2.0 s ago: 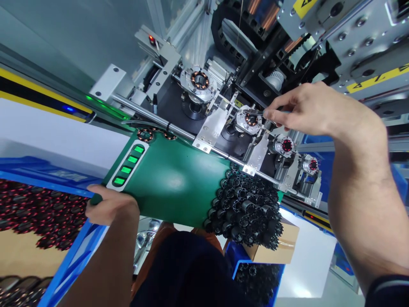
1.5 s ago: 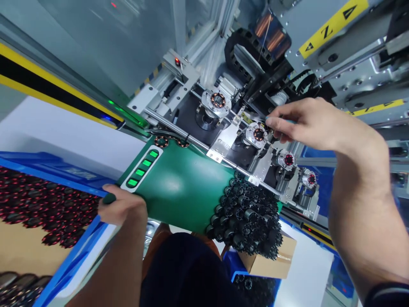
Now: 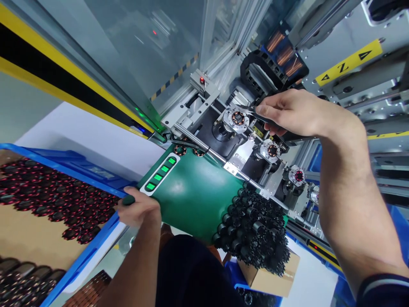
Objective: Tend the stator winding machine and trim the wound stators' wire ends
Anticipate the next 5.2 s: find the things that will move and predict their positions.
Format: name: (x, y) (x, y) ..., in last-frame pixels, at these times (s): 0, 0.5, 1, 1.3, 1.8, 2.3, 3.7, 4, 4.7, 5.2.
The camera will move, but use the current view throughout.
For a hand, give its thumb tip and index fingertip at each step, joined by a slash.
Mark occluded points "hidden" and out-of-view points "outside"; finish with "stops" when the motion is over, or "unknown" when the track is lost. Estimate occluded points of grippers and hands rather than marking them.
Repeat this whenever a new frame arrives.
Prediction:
blue-handled wire cutters: (261, 117) (258, 117) (254, 114) (253, 115) (308, 235) (278, 262) hidden hidden hidden (277, 263)
red-wound stator: (299, 176) (299, 176) (299, 176) (299, 176) (299, 176) (299, 176) (299, 176) (299, 176) (299, 176) (309, 177)
red-wound stator: (320, 196) (320, 196) (320, 196) (320, 196) (320, 196) (320, 196) (320, 196) (320, 196) (320, 196) (311, 191)
left hand: (127, 189)/(130, 196) (127, 189)/(133, 196) (126, 190)/(130, 197) (128, 189)/(130, 197) (130, 186)/(138, 191) (147, 183)/(146, 187) (241, 135)/(238, 126) (246, 159)/(238, 151) (210, 190)/(214, 182) (286, 181)/(286, 170)
right hand: (258, 111)/(265, 124) (255, 113)/(258, 122) (252, 112)/(253, 115) (251, 108)/(259, 112) (299, 248)/(298, 231) (276, 269)/(279, 264) unknown

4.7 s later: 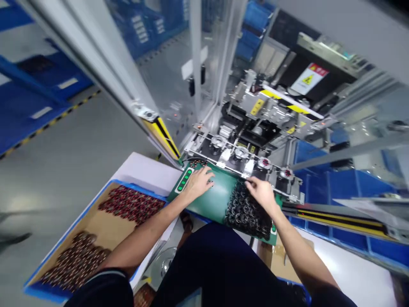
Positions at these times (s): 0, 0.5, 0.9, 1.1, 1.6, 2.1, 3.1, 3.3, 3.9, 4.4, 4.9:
copper-wound stator: (219, 140) (219, 140) (219, 140) (219, 140) (219, 140) (200, 179) stops
red-wound stator: (265, 162) (269, 160) (272, 159) (274, 158) (202, 194) (198, 186) stops
red-wound stator: (288, 172) (287, 174) (287, 174) (293, 175) (213, 197) (203, 188) stops
unwound black and silver stator core: hidden hidden hidden hidden hidden hidden (253, 227) (268, 233) (219, 208) (210, 209) (209, 204)
unwound black and silver stator core: hidden hidden hidden hidden hidden hidden (266, 232) (287, 242) (303, 250) (283, 247) (286, 247)
left hand: (212, 182)/(214, 178) (265, 170)/(263, 163) (270, 169)/(266, 162) (272, 165)/(266, 162) (202, 198)/(203, 192) (196, 190)/(200, 180) (249, 225)/(246, 225) (261, 238)/(255, 225) (220, 212)/(213, 199) (211, 210)/(207, 203) (210, 206)/(205, 197)
right hand: (247, 183)/(247, 180) (286, 181)/(285, 174) (281, 181)/(283, 179) (289, 179)/(287, 178) (211, 202)/(211, 190) (204, 194)/(205, 181) (255, 231)/(255, 232) (267, 246)/(277, 232) (292, 249)/(299, 246) (275, 243)/(277, 241) (278, 245)/(282, 241)

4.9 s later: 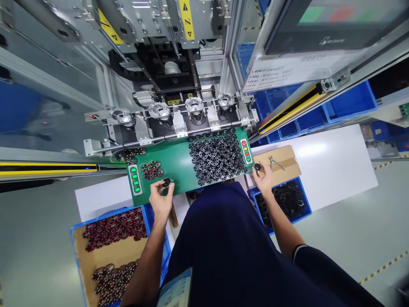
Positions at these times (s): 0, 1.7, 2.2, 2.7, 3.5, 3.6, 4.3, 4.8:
unwound black and silver stator core: (166, 184) (194, 100) stops
unwound black and silver stator core: (258, 167) hidden hidden (227, 97) stops
unwound black and silver stator core: hidden hidden hidden hidden (192, 171) (188, 180) (175, 186) (169, 185)
unwound black and silver stator core: hidden hidden hidden hidden (212, 166) (212, 169) (254, 170) (261, 166)
left hand: (172, 184)/(164, 180) (193, 108)/(196, 98) (195, 111)/(198, 98) (201, 128)/(197, 110) (203, 176)/(194, 165) (206, 186)/(191, 167) (180, 185)/(175, 181) (174, 184)/(169, 180)

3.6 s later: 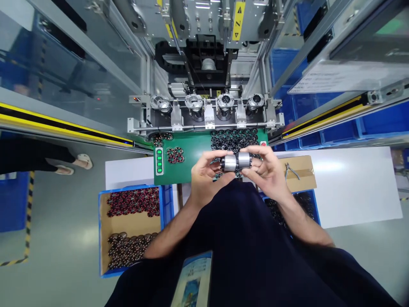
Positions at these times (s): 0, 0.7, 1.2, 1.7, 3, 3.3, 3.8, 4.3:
unwound black and silver stator core: (229, 163) (194, 173) (189, 172) (194, 173) (155, 95) (156, 96) (161, 101) (161, 101)
unwound black and silver stator core: (244, 159) (270, 173) (277, 171) (271, 172) (195, 97) (195, 97) (192, 101) (192, 101)
left hand: (236, 174)/(225, 154) (197, 174)/(193, 170) (193, 172)/(188, 167) (198, 173)/(193, 169) (161, 106)/(161, 94) (161, 106)/(162, 94) (169, 115)/(161, 94) (169, 119)/(161, 96)
right hand: (241, 172)/(247, 153) (267, 172)/(270, 170) (271, 170)/(275, 167) (268, 171)/(271, 170) (199, 102)/(192, 96) (199, 101)/(193, 95) (198, 114)/(189, 94) (197, 120)/(190, 97)

